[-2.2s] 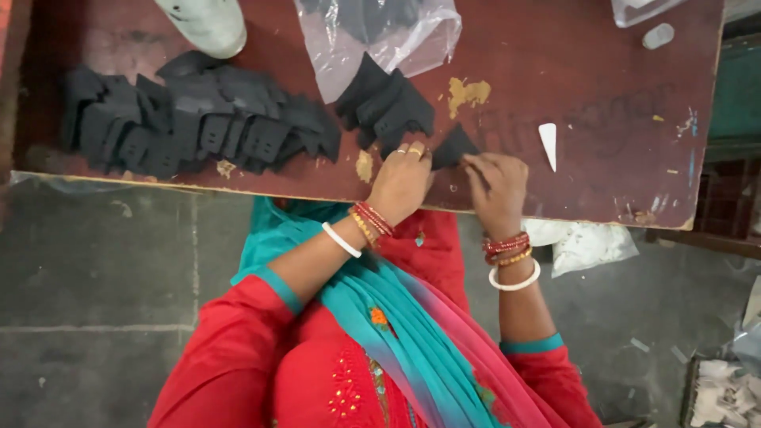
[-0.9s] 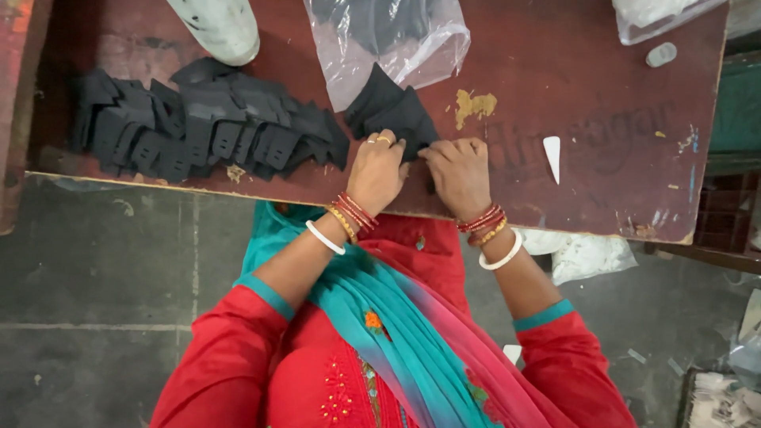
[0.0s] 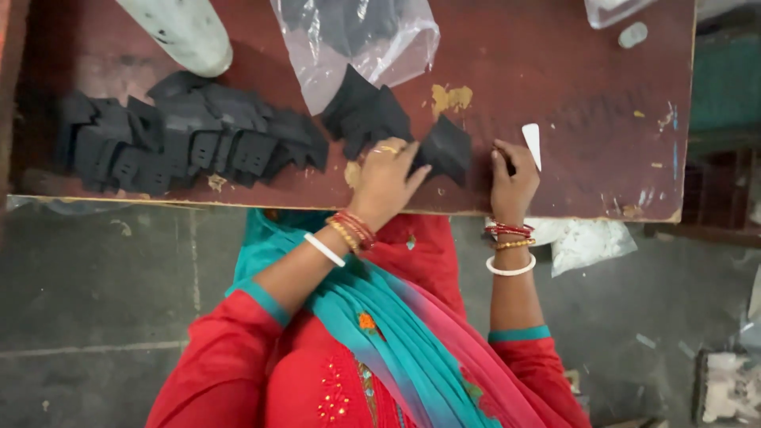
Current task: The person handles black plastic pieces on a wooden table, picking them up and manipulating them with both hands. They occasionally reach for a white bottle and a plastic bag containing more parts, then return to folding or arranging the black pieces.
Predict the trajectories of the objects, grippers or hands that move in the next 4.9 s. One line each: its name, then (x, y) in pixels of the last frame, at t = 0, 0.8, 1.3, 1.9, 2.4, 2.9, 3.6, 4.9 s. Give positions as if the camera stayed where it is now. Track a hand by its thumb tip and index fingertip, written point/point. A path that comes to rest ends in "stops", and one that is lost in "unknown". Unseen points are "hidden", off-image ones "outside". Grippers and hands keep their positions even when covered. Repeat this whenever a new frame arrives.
black V-shaped piece: (444, 149) (104, 140) hidden hidden hidden hidden hidden hidden
black V-shaped piece: (383, 119) (383, 119) (416, 153) (418, 173) (415, 175) (415, 175) (405, 172) hidden
left hand: (425, 165)/(412, 142) (152, 145)/(107, 135) (397, 174)/(395, 162) (399, 153)/(389, 135) (398, 148)/(395, 125) (205, 154)/(178, 138) (401, 190)/(398, 172) (399, 138)/(395, 120)
right hand: (495, 154)/(498, 145) (502, 178)/(505, 169) (479, 173)/(482, 163) (411, 121)/(410, 113) (469, 142)/(469, 133) (473, 155)/(475, 147) (416, 171)/(411, 160) (478, 159)/(480, 149)

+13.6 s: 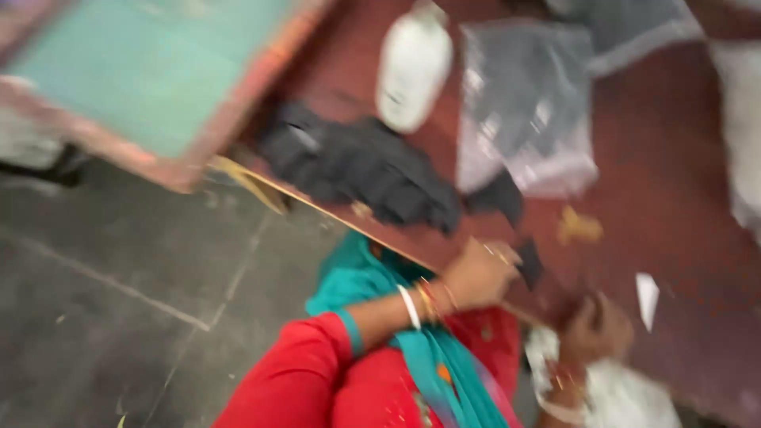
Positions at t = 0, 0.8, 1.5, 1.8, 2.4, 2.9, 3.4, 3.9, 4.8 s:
black V-shaped piece: (527, 262) (508, 243) (440, 212) hidden hidden hidden hidden hidden hidden
black V-shaped piece: (497, 196) (497, 196) (497, 196) (513, 216) (510, 242) (508, 247) (508, 243) (498, 244) (457, 200)
left hand: (505, 282)/(512, 274) (496, 259)/(496, 242) (445, 208)/(438, 185) (489, 231)/(486, 209) (487, 263)/(498, 242) (487, 265)/(493, 244) (424, 197)/(411, 169) (486, 258)/(487, 239) (443, 216)/(438, 192)
right hand: (589, 301)/(596, 296) (516, 258)/(515, 250) (555, 291)/(561, 285) (554, 293)/(561, 285) (507, 255)/(506, 246) (514, 250)/(515, 243) (536, 266)/(540, 257) (504, 240)/(504, 231) (470, 206)/(476, 179)

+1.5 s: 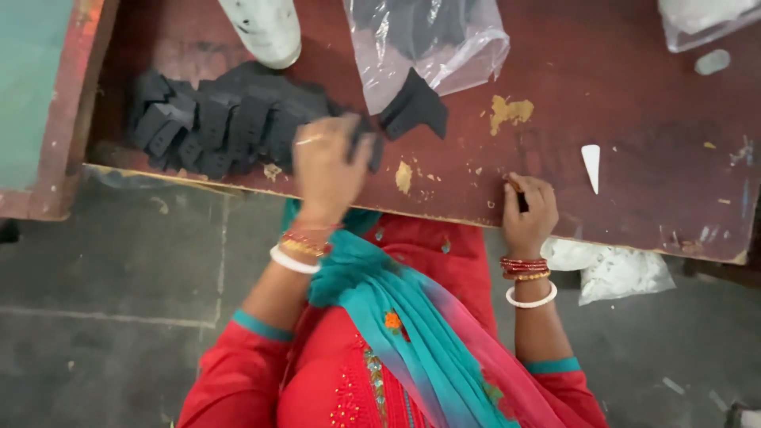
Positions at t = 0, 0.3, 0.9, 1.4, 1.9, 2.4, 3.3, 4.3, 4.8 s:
stack of black pieces: (279, 117) (279, 117) (279, 117) (279, 117) (279, 117) (279, 117) (279, 117) (318, 105) (321, 114)
black V-shaped piece: (415, 107) (445, 121) (446, 150) (446, 157) (446, 152) (435, 156) (373, 122) hidden hidden
left hand: (367, 136)/(350, 112) (429, 145)/(420, 122) (434, 180)/(440, 154) (436, 182)/(435, 157) (339, 131)/(310, 103) (432, 175)/(428, 155) (367, 145)/(352, 121) (342, 138)/(310, 101) (355, 160)/(308, 107)
right hand: (511, 185)/(515, 177) (509, 187)/(514, 177) (451, 165)/(448, 155) (457, 157)/(456, 149) (485, 166)/(487, 156) (444, 150)/(442, 140) (396, 124)/(394, 91) (350, 99)/(368, 97) (337, 96)/(365, 84)

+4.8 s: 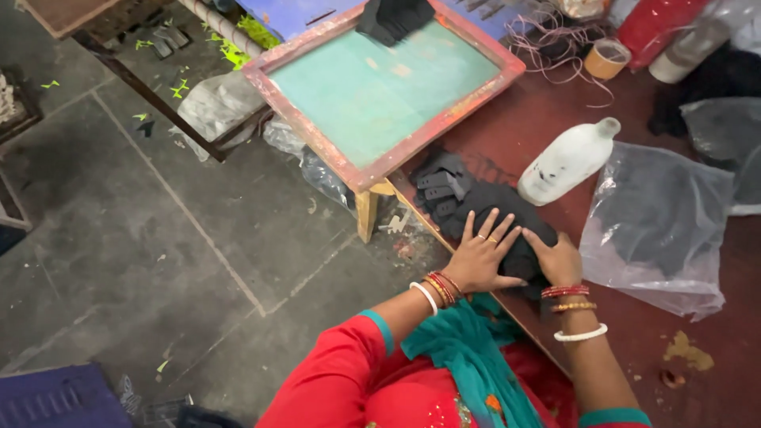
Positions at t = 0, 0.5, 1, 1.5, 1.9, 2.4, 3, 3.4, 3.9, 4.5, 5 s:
stack of black pieces: (518, 235) (527, 249) (559, 265) (576, 277) (572, 274) (568, 271) (571, 270) (578, 276) (575, 284) (599, 300) (601, 305)
left hand: (522, 281)/(518, 226) (519, 283)/(522, 229) (516, 286)/(518, 222) (559, 291)/(567, 233) (555, 276)/(556, 232) (552, 274)/(554, 238) (555, 269)/(561, 247) (559, 267)/(566, 253) (556, 271)/(566, 268) (571, 318)/(596, 278) (570, 317)/(597, 273)
right hand: (527, 232)/(549, 238) (530, 243)/(540, 231) (561, 262)/(567, 247) (572, 287)/(595, 264) (572, 292)/(612, 268) (563, 301)/(592, 288) (578, 297)/(584, 277) (594, 313)/(599, 291) (586, 298)/(597, 279) (570, 317)/(627, 283) (589, 325)/(667, 296)

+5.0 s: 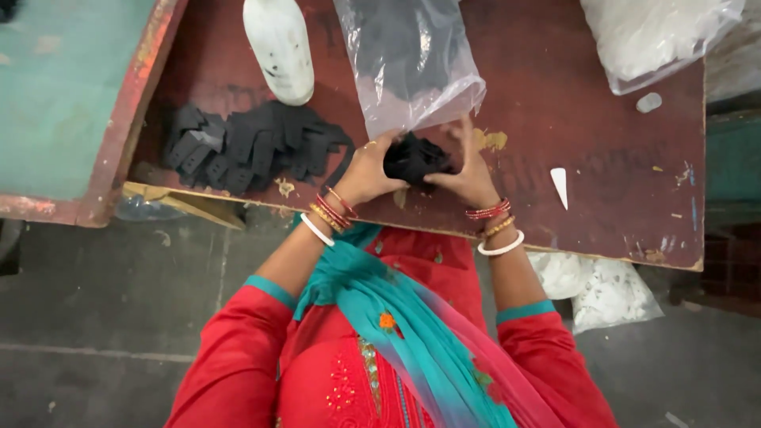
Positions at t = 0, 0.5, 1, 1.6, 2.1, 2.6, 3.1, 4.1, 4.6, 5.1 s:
left hand: (408, 185)/(402, 131) (409, 189)/(404, 123) (411, 195)/(395, 133) (407, 171)/(406, 143) (372, 172)/(371, 164) (404, 189)/(395, 134) (420, 202)/(404, 137) (417, 193)/(413, 143) stops
right hand: (423, 180)/(459, 112) (414, 185)/(432, 120) (412, 188)/(430, 119) (410, 188)/(429, 120) (410, 189)/(428, 119) (412, 187)/(429, 121) (412, 188)/(435, 124) (411, 194)/(433, 136) (411, 188)/(434, 134) (422, 191)/(448, 132)

